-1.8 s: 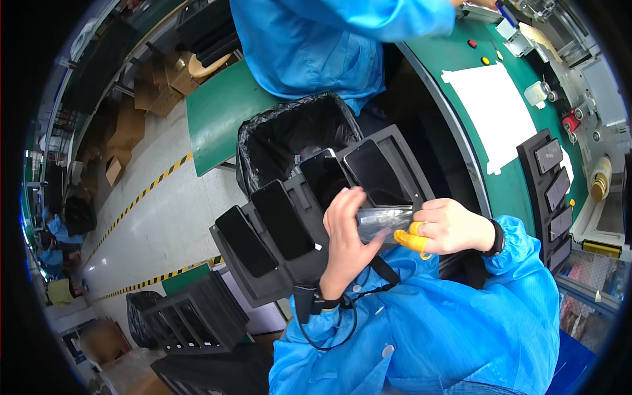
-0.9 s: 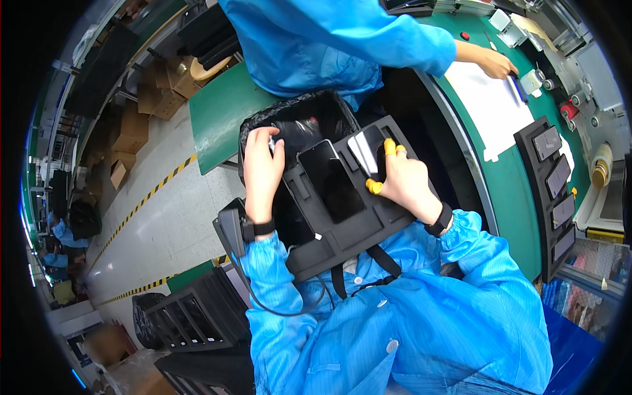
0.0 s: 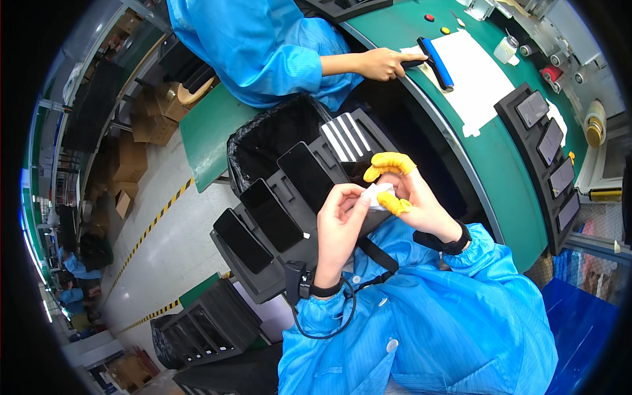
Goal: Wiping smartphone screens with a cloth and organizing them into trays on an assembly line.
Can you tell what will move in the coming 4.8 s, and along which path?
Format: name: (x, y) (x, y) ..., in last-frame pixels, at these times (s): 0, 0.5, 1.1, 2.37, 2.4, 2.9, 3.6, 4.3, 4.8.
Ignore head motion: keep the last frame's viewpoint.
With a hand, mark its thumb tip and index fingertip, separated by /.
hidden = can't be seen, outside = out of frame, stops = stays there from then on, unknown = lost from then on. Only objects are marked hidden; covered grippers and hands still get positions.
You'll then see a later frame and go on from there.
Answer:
white wiping cloth: (378, 195) (395, 198) (516, 53) (364, 155) (363, 157) (360, 164) (317, 153) (301, 133) (308, 202)
black foam tray: (299, 206) (299, 206) (306, 205) (303, 213) (305, 212) (304, 213) (299, 230) (308, 215) (312, 217)
black smartphone: (243, 240) (243, 240) (240, 245) (242, 248) (243, 247) (246, 249) (246, 267) (250, 246) (253, 245)
black smartphone: (272, 214) (272, 214) (271, 217) (270, 222) (271, 221) (274, 223) (271, 239) (279, 218) (282, 218)
black smartphone: (308, 178) (308, 178) (314, 180) (309, 186) (311, 185) (314, 188) (307, 201) (318, 183) (318, 176)
black smartphone: (349, 147) (349, 147) (342, 157) (352, 163) (353, 161) (361, 162) (355, 178) (369, 161) (368, 148)
left hand: (368, 199)/(362, 191) (384, 198)/(377, 189) (398, 186)/(395, 174) (390, 222)/(385, 209) (391, 222)/(386, 209) (393, 223)/(388, 210) (387, 229)/(380, 217) (393, 222)/(391, 210) (392, 222)/(390, 208)
right hand: (380, 199)/(373, 161) (395, 194)/(385, 188) (518, 49)/(519, 48) (382, 160)/(376, 155) (374, 165)/(371, 160) (372, 165)/(364, 161) (337, 155)/(320, 154) (315, 137)/(306, 133) (323, 202)/(311, 203)

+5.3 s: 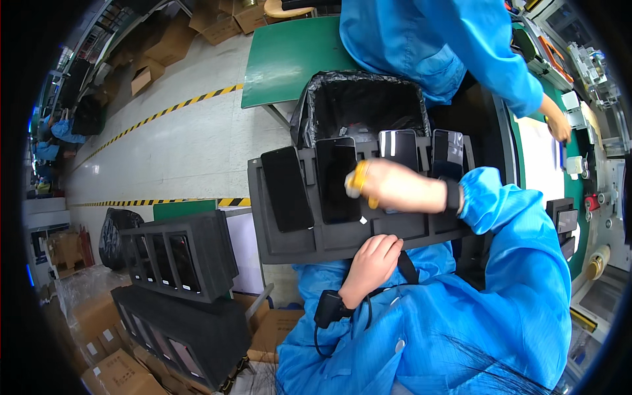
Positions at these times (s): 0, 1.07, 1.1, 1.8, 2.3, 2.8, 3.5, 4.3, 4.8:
white wiping cloth: (353, 184) (323, 176) (322, 142) (281, 158) (282, 218) (477, 182) (496, 295) (484, 349) (492, 295)
black foam tray: (366, 208) (367, 201) (371, 197) (367, 201) (368, 193) (373, 190) (449, 241) (511, 284) (532, 261)
black smartphone: (287, 189) (292, 188) (293, 187) (297, 190) (301, 179) (294, 182) (392, 196) (526, 230) (537, 239)
black smartphone: (337, 180) (344, 181) (344, 182) (346, 186) (350, 172) (346, 175) (443, 222) (520, 269) (533, 274)
black smartphone: (399, 163) (397, 162) (398, 183) (393, 182) (392, 153) (402, 167) (484, 246) (522, 308) (525, 308)
black smartphone: (447, 163) (433, 151) (432, 147) (425, 151) (419, 154) (447, 169) (517, 272) (523, 339) (519, 338)
black foam tray: hidden hidden hidden hidden hidden hidden (539, 252) (539, 252) (423, 219)
left hand: (398, 256)/(400, 243) (396, 260)/(403, 247) (396, 260)/(403, 247) (374, 251)/(373, 246) (375, 254)/(375, 247) (294, 238)/(283, 223) (290, 214)/(293, 173) (515, 207)/(520, 198) (462, 230)/(468, 221)
right hand: (369, 199)/(355, 191) (340, 178)/(335, 171) (340, 161)/(332, 153) (295, 166)/(285, 160) (295, 223)/(293, 223) (481, 181)/(481, 170) (494, 297)/(498, 289) (485, 352)/(487, 350) (494, 299)/(501, 290)

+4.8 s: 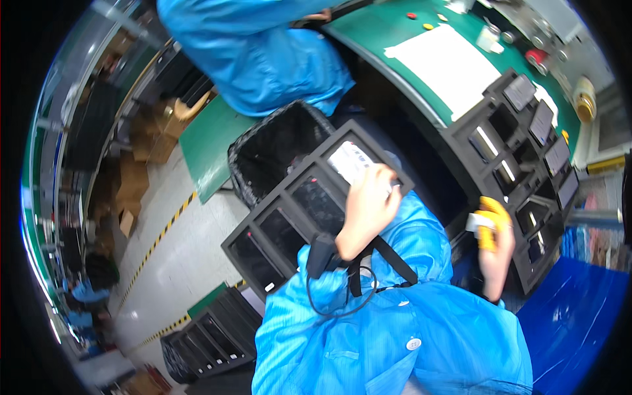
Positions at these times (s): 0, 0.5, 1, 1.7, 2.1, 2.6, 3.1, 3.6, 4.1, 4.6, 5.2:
white wiping cloth: (476, 223) (361, 171) (349, 158) (294, 237) (295, 248) (293, 237) (260, 262) (264, 283) hidden hidden hidden
black foam tray: (311, 212) (303, 224) stops
smartphone with white welcome screen: (256, 262) (256, 262) (256, 262) (257, 259) (264, 257) (262, 258) (246, 251) (249, 250) stops
black smartphone: (284, 237) (284, 237) (284, 237) (295, 238) (292, 240) (282, 236) (258, 237) (258, 237) (258, 237) (267, 229) (278, 227)
black smartphone: (319, 204) (325, 212) (317, 195) (307, 193) stops
black smartphone: (355, 168) (360, 179) (347, 165) (341, 162) stops
clear protective film: (256, 262) (256, 262) (256, 262) (256, 259) (263, 257) (260, 259) (244, 252) (249, 250) (239, 288) hidden hidden
clear protective film: (284, 237) (284, 237) (284, 237) (293, 236) (290, 237) (279, 234) (257, 237) (257, 237) (257, 237) (279, 218) (261, 231)
clear protective film: (319, 204) (325, 212) (317, 195) (307, 193) stops
clear protective film: (355, 168) (361, 179) (349, 165) (344, 160) stops
left hand: (393, 189)/(392, 178) (324, 194)/(308, 182) (311, 158)/(296, 161) (272, 256)/(248, 264) (273, 251)/(254, 264) (250, 263)/(250, 262) (261, 253)/(251, 248) (266, 284)/(256, 272) (293, 287)/(279, 280) (305, 258)/(297, 242) (313, 258)/(301, 243)
right hand: (482, 225)/(482, 211) (365, 174)/(360, 165) (355, 161)/(349, 154) (303, 239)/(294, 232) (299, 248)/(295, 242) (297, 238)/(290, 234) (284, 247)/(271, 241) (252, 218)/(248, 207) (271, 294)/(258, 289) (280, 193)/(278, 186) (288, 233)/(279, 229)

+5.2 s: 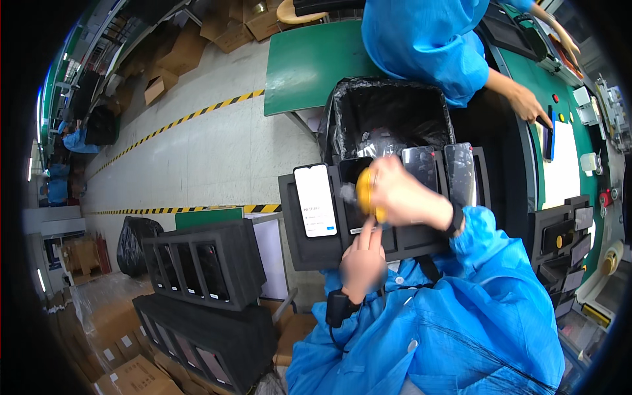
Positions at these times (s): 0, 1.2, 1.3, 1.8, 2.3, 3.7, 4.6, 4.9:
white wiping cloth: hidden hidden hidden hidden (435, 230) (435, 241) (424, 235) (421, 231)
black foam tray: (392, 208) (387, 205) (380, 204) stops
black smartphone: (422, 175) (421, 188) (415, 190) stops
black smartphone: (461, 177) (476, 170) (474, 171) (457, 179) (459, 185) stops
clear protective film: (422, 175) (436, 213) (457, 190) (446, 156) (456, 212) hidden hidden hidden
clear protective film: (461, 177) (461, 177) (461, 177) (448, 178) (453, 213) hidden hidden hidden
left hand: (373, 244)/(374, 225) (437, 259)/(451, 249) (447, 248)/(463, 232) (449, 220)/(460, 196) (443, 228)/(441, 216) (434, 248)/(437, 210) (418, 242)/(415, 223) (418, 244)/(408, 214)
right hand: (378, 212)/(371, 203) (465, 220)/(467, 214) (481, 192)/(484, 186) (461, 155)/(464, 150) (478, 231)/(474, 221) (440, 241)/(436, 228) (435, 235)/(436, 224) (433, 242)/(434, 228)

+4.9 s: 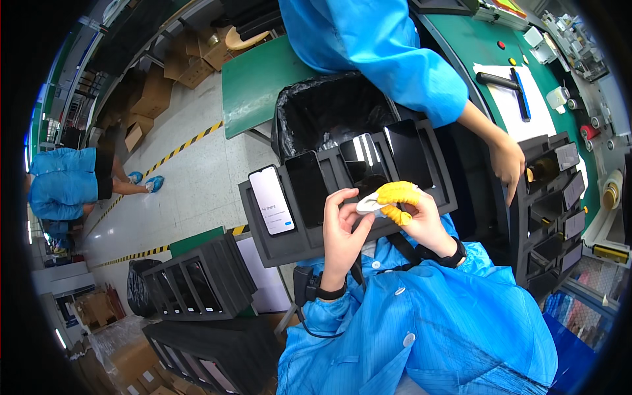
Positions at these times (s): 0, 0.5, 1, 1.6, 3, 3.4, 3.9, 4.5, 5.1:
white wiping cloth: (369, 204) (355, 207) (369, 210) (386, 233) (566, 94) (562, 92) (566, 93) (560, 93) (458, 197)
left hand: (371, 218)/(352, 190) (358, 219)/(331, 191) (351, 218)/(336, 194) (368, 240)/(377, 243) (424, 181)/(419, 168) (426, 186)/(423, 173) (434, 205)/(433, 195) (439, 195)/(438, 187) (460, 211)/(454, 191)
right hand: (385, 212)/(381, 198) (376, 219)/(378, 180) (380, 216)/(376, 185) (393, 220)/(387, 187) (568, 93)/(569, 91) (567, 95)/(569, 90) (571, 97)/(572, 93) (561, 100)/(561, 94) (464, 205)/(461, 194)

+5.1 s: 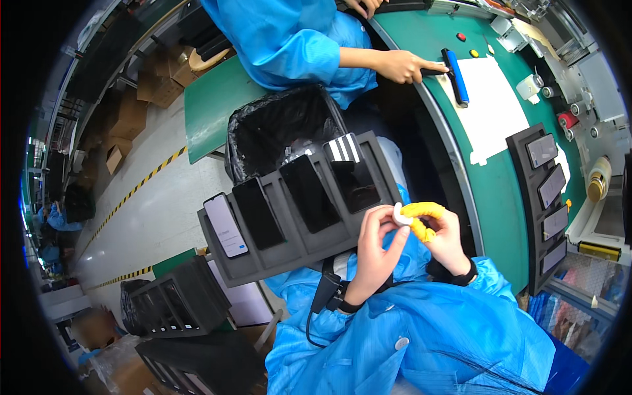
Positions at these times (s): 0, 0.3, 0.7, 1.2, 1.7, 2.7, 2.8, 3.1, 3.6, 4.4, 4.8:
white wiping cloth: (401, 214) (365, 224) (340, 184) (353, 123) (342, 128) (322, 207) (299, 177) (302, 206) (295, 184) (267, 192) (262, 201)
black smartphone: (258, 213) (258, 213) (260, 215) (259, 215) (259, 215) (261, 213) (261, 214) (262, 214) (262, 214) (268, 226) (269, 230)
black smartphone: (352, 173) (352, 173) (352, 165) (355, 174) (355, 175) (355, 165) (355, 166) (355, 164) (354, 164) (343, 156) (343, 155)
left hand: (404, 229)/(396, 209) (364, 235)/(352, 225) (358, 250)/(354, 243) (358, 251)/(355, 245) (357, 249)/(353, 244) (351, 251)/(347, 248) (346, 254)/(342, 253) (346, 253)/(342, 253) (347, 254)/(343, 254) (318, 260)/(314, 260) (320, 261)/(316, 260)
right hand: (409, 223)/(406, 210) (374, 227)/(369, 214) (356, 192)/(341, 185) (359, 129)/(359, 129) (356, 139)/(345, 132) (337, 207)/(324, 205) (318, 191)/(310, 189) (317, 210)/(308, 209) (311, 188)/(302, 187) (284, 203)/(271, 198) (276, 210)/(264, 206)

